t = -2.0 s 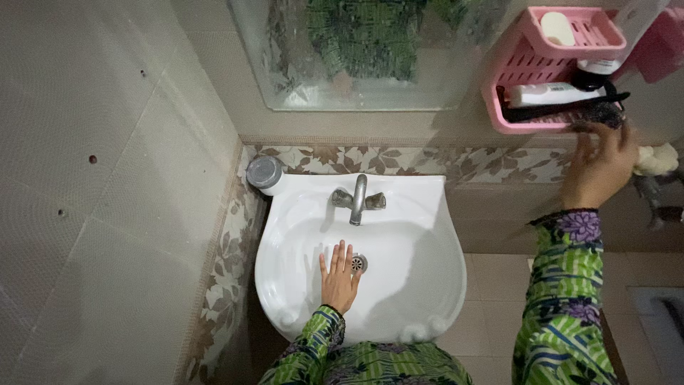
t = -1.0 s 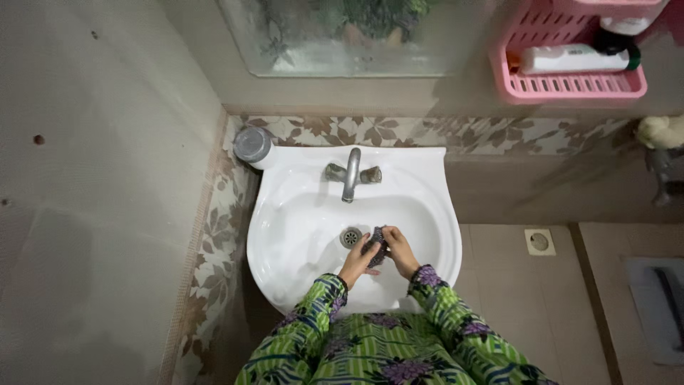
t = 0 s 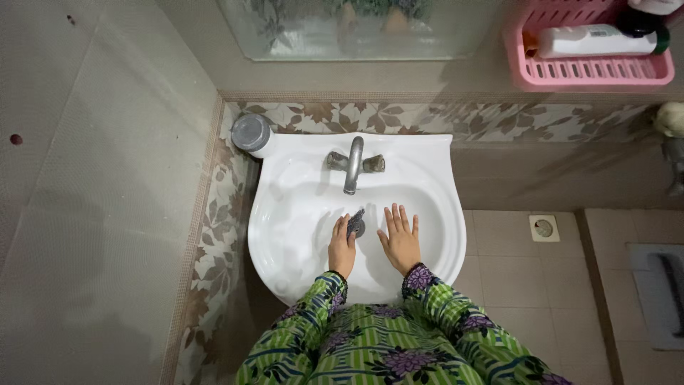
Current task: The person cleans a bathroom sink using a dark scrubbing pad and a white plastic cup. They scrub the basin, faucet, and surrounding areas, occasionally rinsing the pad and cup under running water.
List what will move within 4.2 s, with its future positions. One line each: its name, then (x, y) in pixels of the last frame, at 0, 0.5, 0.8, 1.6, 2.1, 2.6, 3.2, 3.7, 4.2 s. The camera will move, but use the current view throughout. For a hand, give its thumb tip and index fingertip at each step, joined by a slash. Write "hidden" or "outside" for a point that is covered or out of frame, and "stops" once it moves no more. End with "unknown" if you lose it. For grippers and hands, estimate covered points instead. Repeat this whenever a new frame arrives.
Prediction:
dark scrubbing pad: (356, 224) (357, 227) (355, 235) (375, 286) (375, 279) (378, 278) (338, 253) (328, 239) (327, 226)
metal tap knob: (374, 164) (374, 164) (374, 164) (374, 164) (374, 164) (374, 164) (374, 164) (380, 152) (378, 146)
left hand: (352, 233)/(346, 213) (344, 241)/(349, 214) (339, 255)/(349, 227) (367, 295)/(371, 277) (368, 289)/(368, 272) (371, 288)/(371, 270) (335, 258)/(331, 244) (326, 243)/(320, 230) (325, 229)/(318, 218)
right hand: (379, 231)/(388, 208) (380, 238)/(388, 215) (379, 251)/(388, 227) (385, 294)/(383, 279) (432, 309)/(424, 293) (412, 276)/(410, 261) (388, 176)/(392, 168) (378, 154)/(379, 149) (378, 164)/(375, 145)

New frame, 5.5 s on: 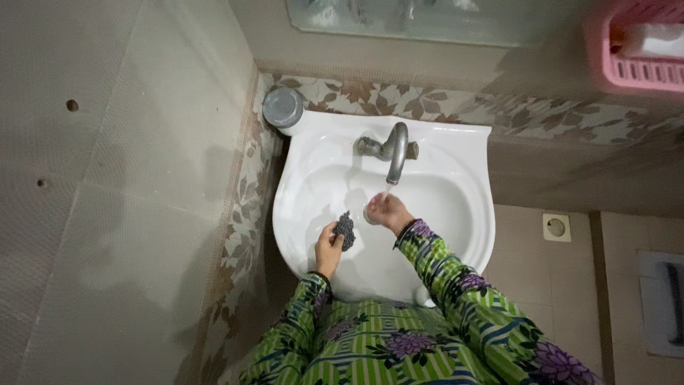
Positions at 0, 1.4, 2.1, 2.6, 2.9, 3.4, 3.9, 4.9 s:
dark scrubbing pad: (344, 231) (352, 223) (352, 227) (355, 227) (352, 225) (349, 221) (324, 205) (318, 219)
left hand: (342, 235)/(335, 222) (350, 226)/(346, 212) (349, 230)/(347, 217) (352, 231)/(347, 218) (350, 228)/(345, 216) (347, 224)/(342, 213) (323, 210)/(315, 198) (316, 226)/(309, 213)
right hand: (380, 193)/(381, 193) (381, 183)/(377, 184) (374, 183)/(369, 187) (389, 169)/(376, 163) (382, 176)/(370, 175) (374, 177)/(367, 181) (377, 181)/(374, 188) (391, 218)/(391, 224)

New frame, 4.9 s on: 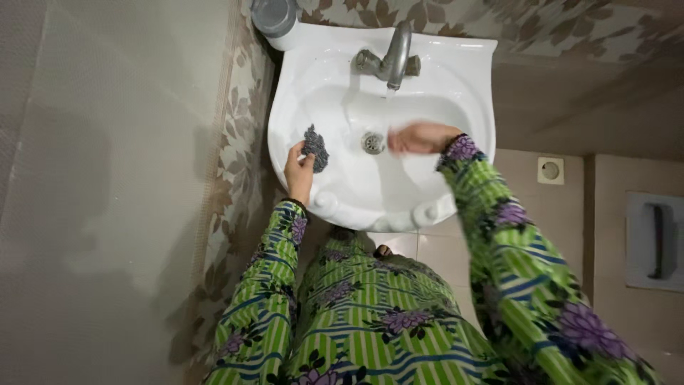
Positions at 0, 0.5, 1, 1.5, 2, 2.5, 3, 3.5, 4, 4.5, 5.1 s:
dark scrubbing pad: (314, 149) (357, 160) (355, 160) (353, 158) (352, 156) (350, 154) (364, 147) (349, 140) (357, 129) (383, 122) (459, 61)
metal tap knob: (413, 66) (413, 66) (413, 66) (413, 66) (413, 66) (413, 66) (413, 66) (416, 64) (417, 72) (417, 83) (417, 83)
left hand: (313, 156)/(305, 144) (360, 157)/(360, 154) (350, 170)/(362, 145) (349, 166)/(369, 140) (343, 167)/(360, 140) (332, 172)/(350, 139) (349, 164)/(357, 133) (349, 154)/(340, 129) (360, 141)/(349, 116) (378, 124)/(359, 96) (310, 51)/(263, 47)
right hand: (391, 140)/(390, 145) (385, 102)/(377, 109) (386, 177)/(389, 151) (395, 169)/(399, 142) (376, 123)/(372, 115) (379, 113)/(382, 121) (397, 123)/(388, 131) (414, 80)/(418, 61) (413, 69)/(414, 69) (380, 108)/(373, 118) (453, 66)/(475, 37)

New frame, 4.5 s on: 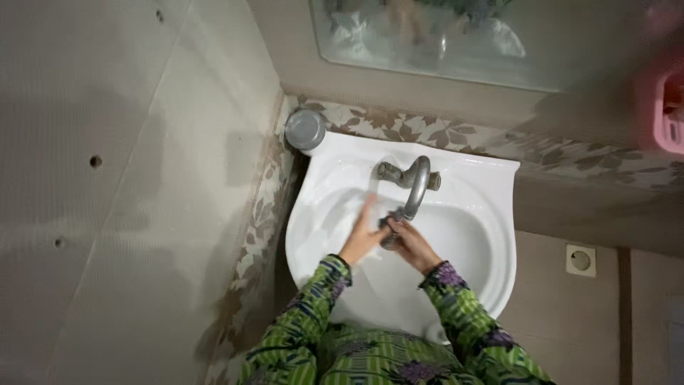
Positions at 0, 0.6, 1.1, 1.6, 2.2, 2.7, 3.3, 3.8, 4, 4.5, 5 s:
dark scrubbing pad: (391, 228) (470, 183) (445, 222) hidden hidden hidden hidden hidden hidden hidden hidden
white plastic jar: (308, 139) (310, 143) (362, 196) (354, 268) (364, 288) (369, 295) (370, 289) (391, 299) (386, 293) (385, 313) (369, 297)
grey jar lid: (305, 129) (308, 131) (369, 188) (374, 277) (383, 313) (395, 323) (414, 342) (421, 295) (403, 267) (391, 286) (374, 271)
left hand: (386, 229)/(372, 199) (332, 149)/(292, 140) (375, 214)/(346, 173) (369, 292)/(355, 244) (351, 261)/(371, 254) (358, 260)/(381, 260) (372, 284)/(366, 253) (369, 245)/(404, 268) (360, 244)/(395, 259) (368, 273)/(379, 263) (342, 262)/(368, 269)
right hand: (389, 216)/(382, 220) (464, 185)/(487, 166) (374, 221)/(392, 172) (362, 297)/(371, 235) (366, 305)/(392, 256) (370, 315)/(382, 284) (401, 347)/(401, 332) (459, 274)/(434, 250) (434, 313)/(424, 298) (381, 317)/(368, 304) (411, 288)/(399, 275)

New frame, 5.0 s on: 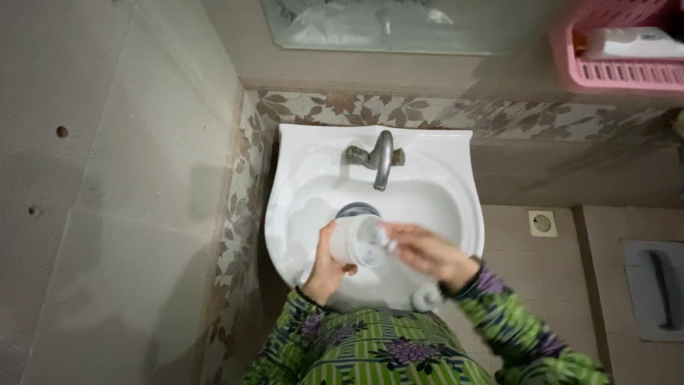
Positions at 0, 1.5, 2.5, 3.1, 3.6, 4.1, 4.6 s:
white plastic jar: (358, 241) (304, 243) (317, 247) (254, 273) (277, 270) (345, 265) (363, 266)
grey jar lid: (358, 212) (296, 215) (311, 218) (241, 251) (270, 242) (350, 233) (366, 236)
left hand: (328, 222)/(354, 226) (268, 239)/(303, 229) (287, 239)/(312, 236) (217, 281)/(248, 261) (239, 271)/(271, 256) (320, 244)/(341, 248) (341, 245)/(360, 250)
right hand: (397, 233)/(384, 225) (310, 83)/(302, 70) (326, 252)/(310, 248) (304, 164)/(286, 162) (379, 206)/(371, 196) (364, 278)/(340, 261) (369, 285)/(351, 274)

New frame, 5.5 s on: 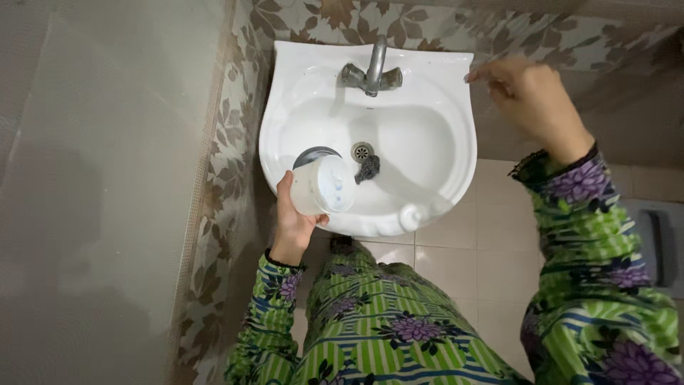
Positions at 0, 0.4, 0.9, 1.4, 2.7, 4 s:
white plastic jar: (322, 186) (344, 186) (358, 164) (296, 168) (287, 166) (257, 143)
grey jar lid: (316, 156) (345, 151) (354, 129) (284, 138) (279, 131) (242, 110)
left hand: (285, 173)/(316, 172) (311, 166)/(335, 171) (332, 140)/(345, 145) (260, 161)/(273, 155) (276, 178)/(261, 146) (210, 135)/(248, 127)
right hand: (493, 87)/(475, 74) (392, 198)/(367, 194) (358, 191)/(333, 185) (385, 139)/(373, 131) (342, 156)/(322, 151) (315, 122)/(300, 119)

